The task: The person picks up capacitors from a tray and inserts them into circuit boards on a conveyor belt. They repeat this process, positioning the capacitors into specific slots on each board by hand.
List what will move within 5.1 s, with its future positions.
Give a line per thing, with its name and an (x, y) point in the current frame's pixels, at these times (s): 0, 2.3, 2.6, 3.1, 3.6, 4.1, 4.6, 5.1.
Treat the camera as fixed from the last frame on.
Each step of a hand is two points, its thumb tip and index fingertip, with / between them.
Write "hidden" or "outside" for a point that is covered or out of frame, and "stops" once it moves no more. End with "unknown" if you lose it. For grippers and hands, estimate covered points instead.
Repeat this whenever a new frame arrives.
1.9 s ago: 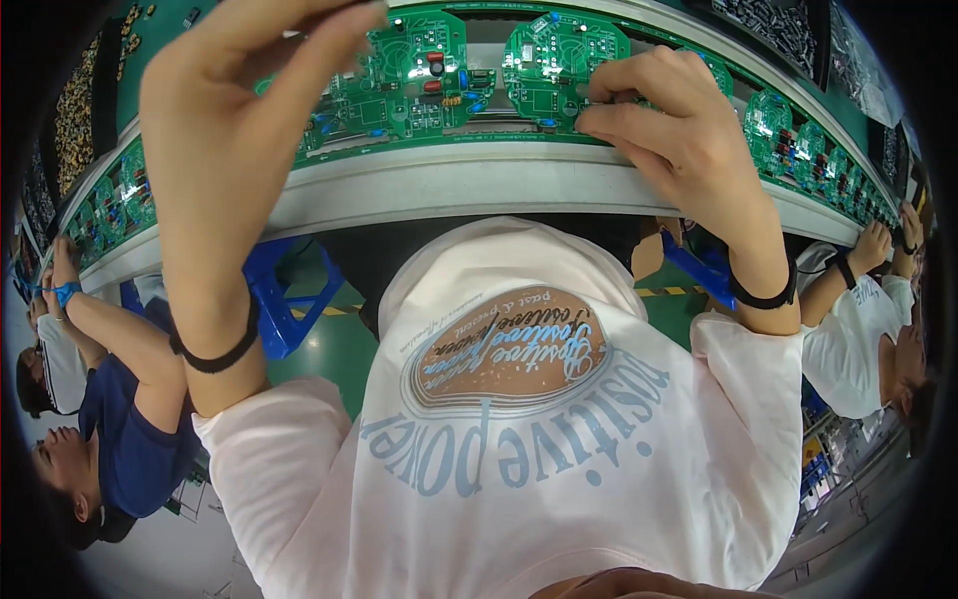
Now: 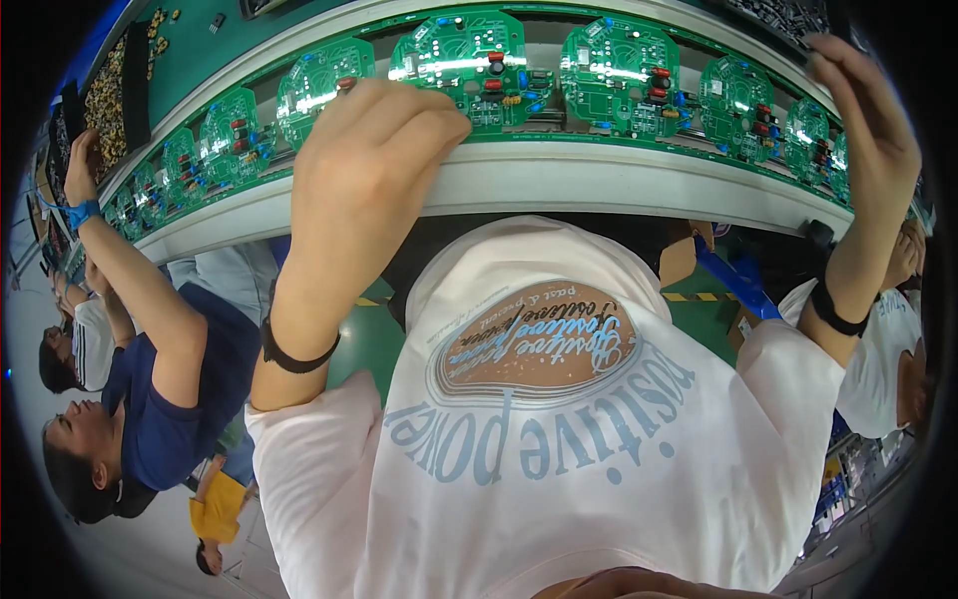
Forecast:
small black capacitor: (810, 57) hidden (665, 73) (670, 73) (670, 59) (686, 65) (710, 72) hidden
small black capacitor: hidden hidden hidden (509, 0) (484, 16) (527, 38) (540, 40) hidden
left hand: (437, 142)/(448, 128) outside outside outside (445, 18)/(478, 1) (504, 38)/(510, 24) (520, 41)/(525, 25) (533, 44)/(530, 35)
right hand: (833, 82)/(818, 43) (678, 78)/(679, 63) (679, 81)/(679, 65) (681, 88)/(678, 59) (688, 77)/(681, 56) (707, 80)/(702, 59) (726, 84)/(723, 66) (741, 81)/(742, 68)

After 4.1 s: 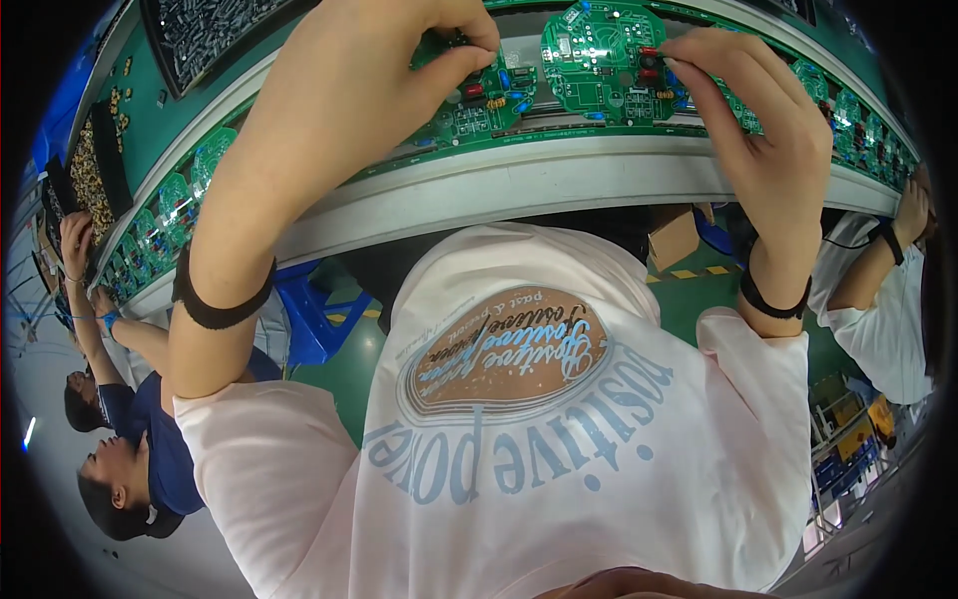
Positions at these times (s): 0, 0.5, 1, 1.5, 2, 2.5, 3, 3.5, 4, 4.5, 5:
small black capacitor: (663, 55) (689, 59) hidden hidden hidden hidden hidden hidden (707, 62) stops
small black capacitor: (495, 54) (508, 54) hidden hidden hidden hidden hidden hidden (520, 58) (539, 57) (557, 47)
left hand: (474, 57)/(477, 43) (489, 59)/(492, 41) (504, 58)/(500, 50) (478, 40)/(482, 32) (482, 29)/(485, 19) (503, 24)/(507, 12) (504, 17)/(509, 8) (506, 34)/(504, 23) (493, 52)/(499, 40) (514, 52)/(524, 37) (536, 50)/(543, 32)
right hand: (687, 68)/(678, 47) (708, 69)/(701, 51) (723, 63)/(720, 50) (641, 28)/(650, 19) (652, 3)/outside (686, 10)/(691, 6) (682, 10)/(687, 8) (695, 39)/(697, 29) (712, 86)/(724, 70) (726, 109)/(721, 81) (731, 103)/(726, 73)

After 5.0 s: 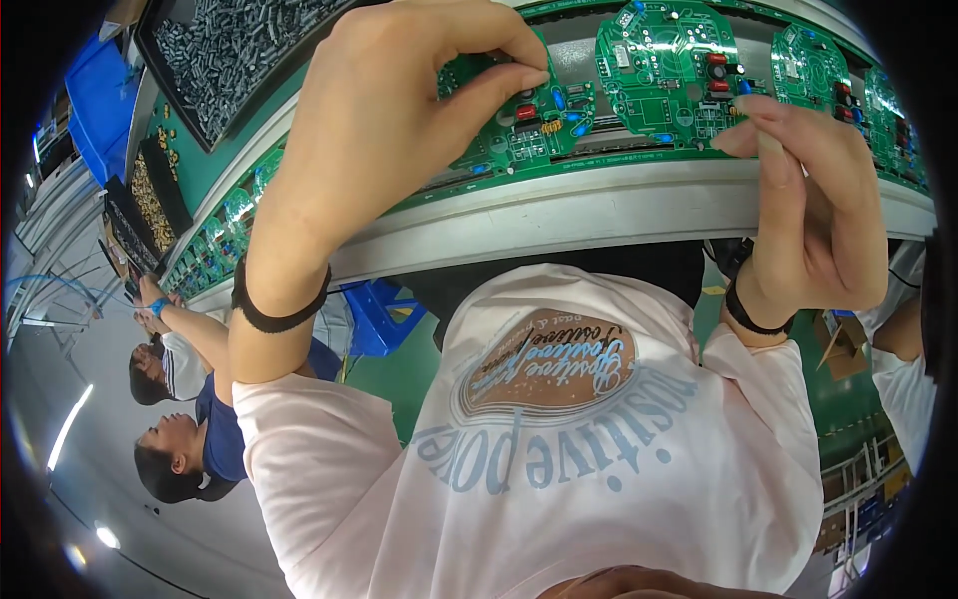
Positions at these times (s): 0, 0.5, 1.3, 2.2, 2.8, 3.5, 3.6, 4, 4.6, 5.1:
small black capacitor: hidden hidden hidden hidden hidden outside (566, 10) (566, 6) (542, 42) (552, 40)
small black capacitor: hidden hidden hidden hidden hidden outside outside (315, 7) (328, 28) (340, 47)
left hand: (524, 82)/(528, 60) (538, 80)/(546, 55) (605, 86)/(609, 67) outside outside (283, 23)/(288, 12) (290, 25)/(293, 13) (294, 34)/(297, 10) (287, 23)/(296, 24) (313, 59)/(328, 61)

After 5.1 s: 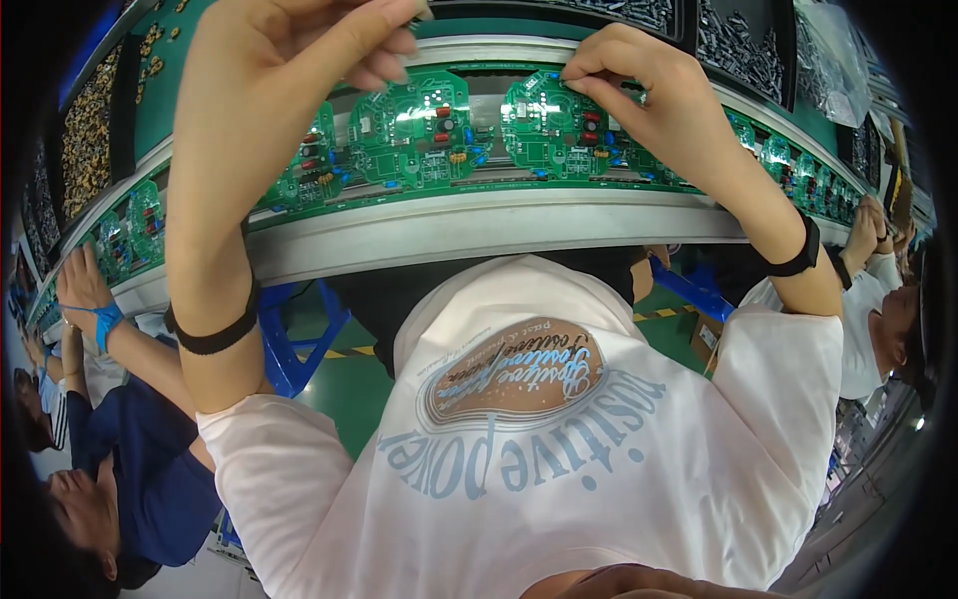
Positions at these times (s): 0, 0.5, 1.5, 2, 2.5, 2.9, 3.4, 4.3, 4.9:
small black capacitor: (564, 81) (594, 75) stops
small black capacitor: (424, 13) (423, 49) (410, 80) (422, 73) (437, 69) hidden hidden hidden hidden
small black capacitor: hidden hidden hidden (710, 48) (701, 106) (672, 118) (601, 159) (595, 163) hidden
small black capacitor: hidden hidden hidden hidden hidden hidden hidden (447, 132) (440, 161)
left hand: (398, 10)/(397, 21) (382, 53)/(408, 34) (392, 81)/(401, 66) (409, 67)/(414, 54) (421, 76)/(427, 59) (417, 25)/(435, 8) outside (415, 130)/(440, 116) (421, 177)/(433, 154)
right hand: (583, 86)/(576, 72) outside unknown

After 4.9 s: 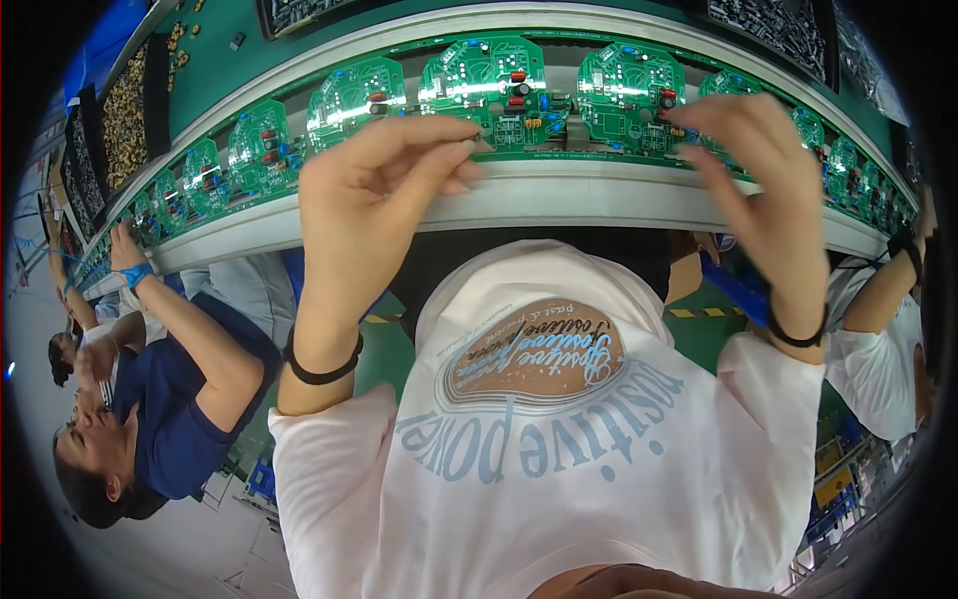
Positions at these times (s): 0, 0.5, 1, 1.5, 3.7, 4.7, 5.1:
small black capacitor: hidden hidden hidden (789, 79) (708, 108) (702, 109) (722, 119)
small black capacitor: hidden hidden hidden hidden (615, 33) (587, 75) (595, 81)
left hand: (459, 154)/(473, 131) (478, 148)/(477, 137) (481, 152)/(485, 143) (482, 159)/(492, 146) (589, 28)/(586, 42) (571, 72)/(583, 58) (572, 79)/(585, 66)

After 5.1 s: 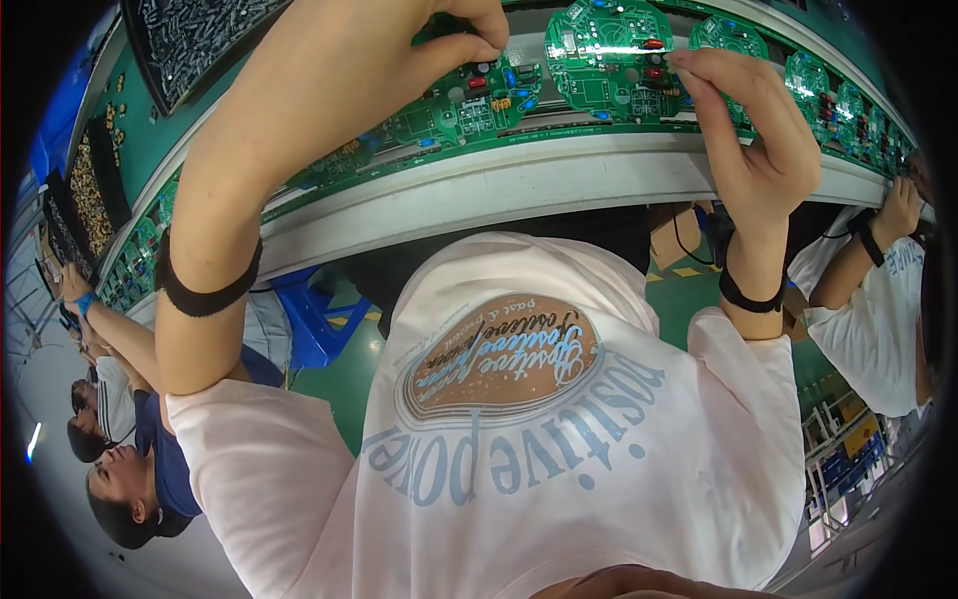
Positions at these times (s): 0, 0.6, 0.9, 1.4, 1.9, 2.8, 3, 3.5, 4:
small black capacitor: (501, 52) (516, 54) (524, 55) hidden hidden hidden hidden hidden hidden

